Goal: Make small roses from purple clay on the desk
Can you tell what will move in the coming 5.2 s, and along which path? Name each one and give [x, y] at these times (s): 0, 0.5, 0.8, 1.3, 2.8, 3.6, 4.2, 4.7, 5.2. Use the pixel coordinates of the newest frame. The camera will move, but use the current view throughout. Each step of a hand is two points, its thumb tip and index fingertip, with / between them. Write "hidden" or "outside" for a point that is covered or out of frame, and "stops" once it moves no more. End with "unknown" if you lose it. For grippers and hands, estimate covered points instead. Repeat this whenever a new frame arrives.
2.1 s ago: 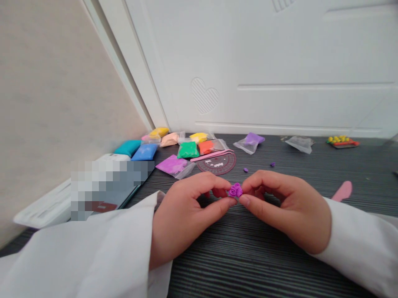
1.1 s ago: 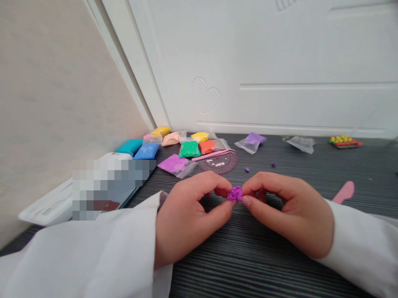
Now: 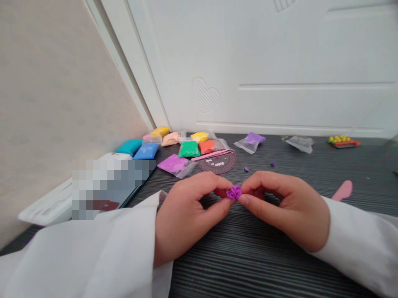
purple clay rose: [234, 193] [263, 172] [264, 179] [264, 179] [293, 162] hidden hidden hidden hidden
small light purple clay ball: [246, 170] [246, 170] [246, 170] [246, 170] [246, 170] [246, 170] hidden hidden [268, 157]
left hand: [230, 199]/[237, 194] [227, 190]/[230, 185] [226, 192]/[227, 197] [226, 193]/[228, 191] [229, 198]/[229, 199] [232, 196]/[230, 195] [231, 206]/[237, 207] stops
right hand: [240, 199]/[238, 202] [268, 171]/[268, 175] [271, 181]/[270, 182] [286, 164]/[275, 158] [293, 159]/[288, 154] [272, 163]/[268, 165] [245, 172]/[242, 168] [256, 166]/[260, 165] [265, 158]/[257, 160]

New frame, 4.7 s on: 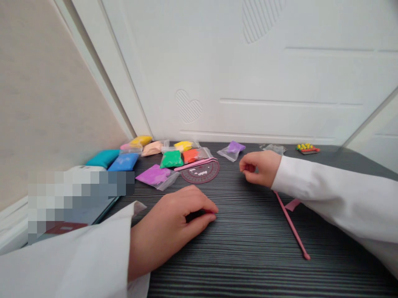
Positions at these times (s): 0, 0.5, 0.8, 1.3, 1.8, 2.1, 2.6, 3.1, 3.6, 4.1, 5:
clear bag of light purple clay: [232, 151] [232, 151] [232, 151] [232, 151] [232, 151] [232, 151] [232, 151] [232, 151] [232, 151] [225, 151] [230, 186]
left hand: [212, 216]/[217, 218] [212, 216]/[217, 217] [212, 215]/[217, 217] [211, 216]/[217, 217] [211, 217]/[217, 219] [211, 216]/[217, 218] [211, 217]/[217, 218] [212, 216]/[217, 217] [213, 215]/[215, 217] [213, 216]/[216, 216] [224, 191]/[217, 205]
right hand: [237, 175]/[241, 173] [244, 167]/[237, 168] [241, 177]/[236, 172] [240, 175]/[246, 173] [240, 175]/[245, 165] [239, 173]/[242, 158] [240, 172]/[243, 167] [250, 166]/[240, 159] [243, 161]/[243, 158] [227, 159]/[229, 153] [241, 195]/[239, 198]

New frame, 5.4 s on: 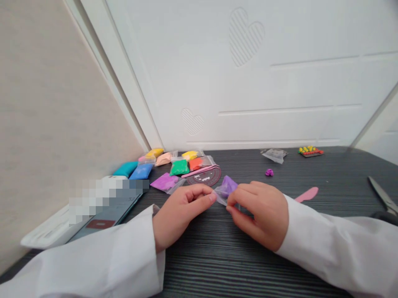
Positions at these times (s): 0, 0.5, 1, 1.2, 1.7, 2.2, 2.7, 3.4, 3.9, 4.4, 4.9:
clear bag of light purple clay: [226, 190] [223, 192] [224, 191] [228, 192] [229, 188] [227, 187] [223, 188] [223, 198] [221, 213] [217, 229] [215, 221]
left hand: [218, 195]/[216, 205] [215, 201]/[217, 205] [217, 202]/[215, 207] [218, 201]/[217, 209] [222, 201]/[219, 217] [223, 203]/[220, 218] [224, 207]/[219, 225] [219, 212]/[209, 229] [237, 234]/[223, 184] [245, 263]/[222, 208] [232, 230]/[217, 215]
right hand: [230, 208]/[231, 211] [229, 211]/[229, 215] [228, 214]/[229, 217] [227, 214]/[227, 218] [225, 210]/[224, 205] [227, 210]/[222, 205] [228, 211]/[226, 210] [232, 205]/[235, 211] [230, 204]/[237, 214] [234, 218]/[241, 226] [249, 190]/[237, 196]

